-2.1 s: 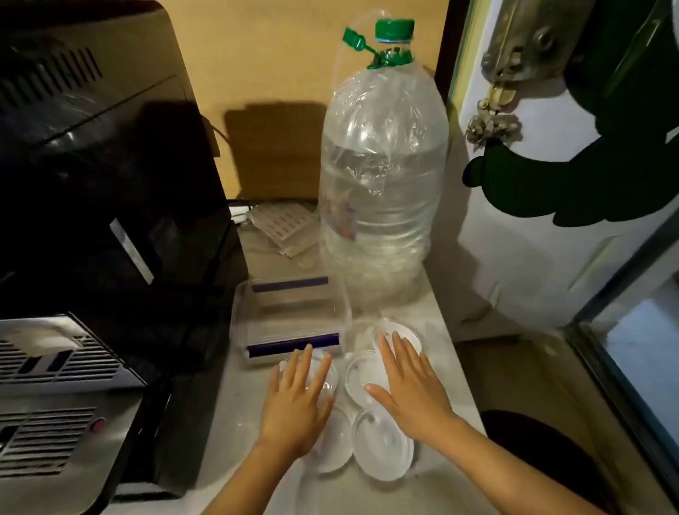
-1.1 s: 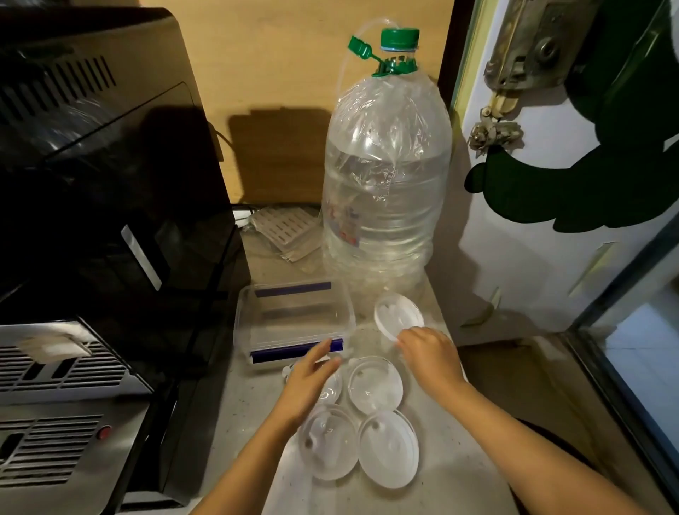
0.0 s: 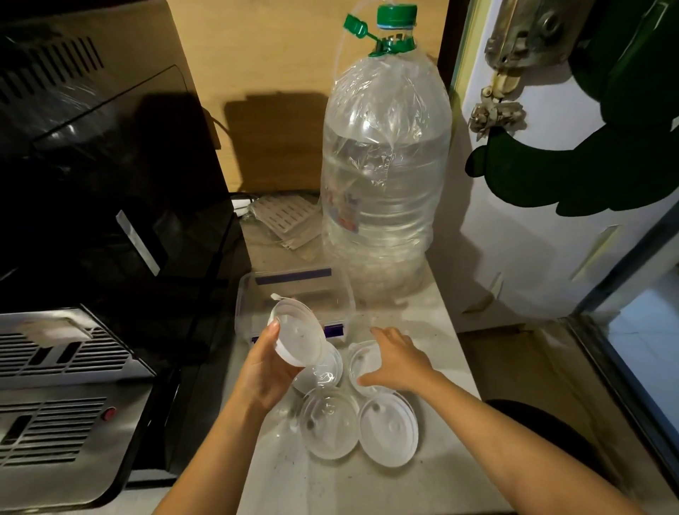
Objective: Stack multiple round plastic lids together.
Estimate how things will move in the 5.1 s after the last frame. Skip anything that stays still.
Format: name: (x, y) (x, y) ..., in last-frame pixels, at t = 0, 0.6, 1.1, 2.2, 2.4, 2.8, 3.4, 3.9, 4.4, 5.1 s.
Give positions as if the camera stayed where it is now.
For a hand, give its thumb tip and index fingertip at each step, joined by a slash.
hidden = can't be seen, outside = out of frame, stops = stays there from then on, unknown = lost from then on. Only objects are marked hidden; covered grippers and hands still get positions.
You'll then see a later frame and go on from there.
round translucent white plastic lid: (297, 332) (297, 338) (311, 324) (311, 340) (316, 358) (318, 378) (315, 386) (327, 372) (321, 365) (267, 393)
round translucent white plastic lid: (372, 367) (371, 360) (353, 305) (319, 338) (321, 356) (324, 376) (321, 386) (330, 371) (325, 364) (270, 393)
round translucent white plastic lid: (388, 429) (388, 429) (388, 429) (388, 429) (388, 429) (379, 425) (385, 403) (348, 368) (332, 362) (274, 392)
left hand: (284, 329)/(306, 310) (287, 334)/(306, 315) (299, 318)/(326, 307) (314, 340)/(334, 318) (320, 355)/(335, 330) (319, 376)/(339, 355) (313, 388)/(335, 361) (326, 368)/(354, 348) (321, 361)/(348, 342) (262, 395)/(285, 361)
right hand: (357, 380)/(370, 323) (352, 378)/(368, 322) (334, 332)/(355, 260) (302, 366)/(311, 292) (331, 378)/(340, 312) (359, 455)/(377, 384) (366, 432)/(386, 361) (332, 409)/(338, 313) (318, 405)/(316, 310) (335, 464)/(325, 380)

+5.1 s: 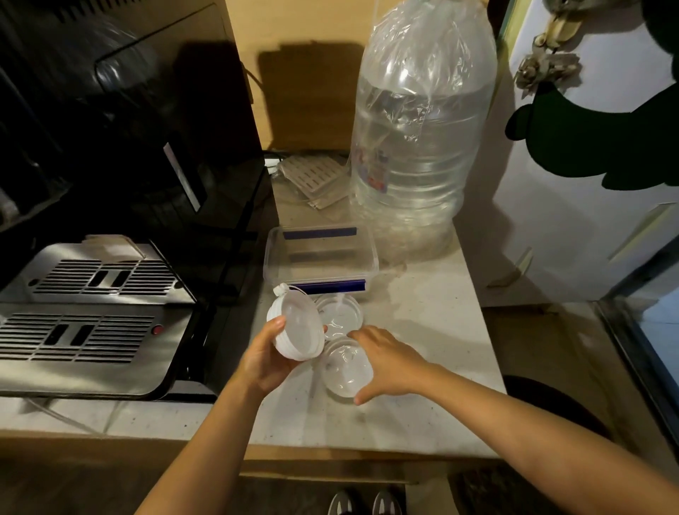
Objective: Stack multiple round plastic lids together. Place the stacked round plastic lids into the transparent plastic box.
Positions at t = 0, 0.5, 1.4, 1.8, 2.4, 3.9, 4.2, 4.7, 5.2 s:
round translucent white plastic lid: (293, 327) (290, 332) (304, 294) (298, 293) (279, 303) (311, 261) (314, 251) (313, 242) (313, 216)
round translucent white plastic lid: (296, 326) (293, 331) (308, 292) (302, 290) (282, 300) (314, 259) (317, 249) (316, 240) (316, 213)
round translucent white plastic lid: (300, 324) (296, 330) (309, 288) (300, 285) (283, 296) (319, 249) (320, 237) (319, 230) (319, 202)
round translucent white plastic lid: (347, 367) (339, 366) (325, 286) (313, 287) (291, 297) (321, 256) (323, 246) (323, 238) (322, 211)
round translucent white plastic lid: (338, 315) (338, 315) (338, 315) (338, 315) (338, 315) (340, 250) (330, 242) (327, 233) (325, 205)
left hand: (290, 325)/(309, 304) (287, 334)/(306, 308) (307, 290)/(326, 273) (303, 296)/(325, 273) (280, 306)/(291, 283) (314, 256)/(334, 241) (319, 255)/(337, 237) (329, 236)/(335, 221) (333, 205)/(306, 185)
right hand: (351, 399)/(346, 328) (343, 399)/(330, 327) (307, 314)/(312, 252) (293, 313)/(296, 243) (335, 330)/(350, 292) (323, 274)/(343, 215) (314, 267)/(333, 208) (318, 253)/(321, 206) (312, 233)/(314, 189)

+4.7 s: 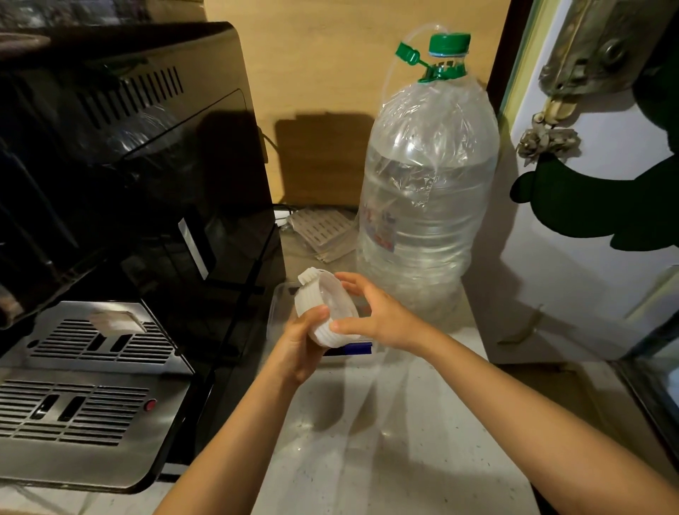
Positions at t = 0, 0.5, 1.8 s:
round translucent white plastic lid: (319, 312) (320, 282) (327, 318)
round translucent white plastic lid: (323, 310) (323, 280) (328, 320)
round translucent white plastic lid: (326, 309) (326, 278) (328, 322)
round translucent white plastic lid: (329, 307) (329, 277) (328, 324)
round translucent white plastic lid: (334, 306) (332, 274) (328, 325)
left hand: (336, 313)/(342, 287) (340, 274)/(314, 250) (313, 311)/(312, 314)
right hand: (323, 325)/(329, 273) (318, 301)/(322, 256) (344, 314)/(343, 315)

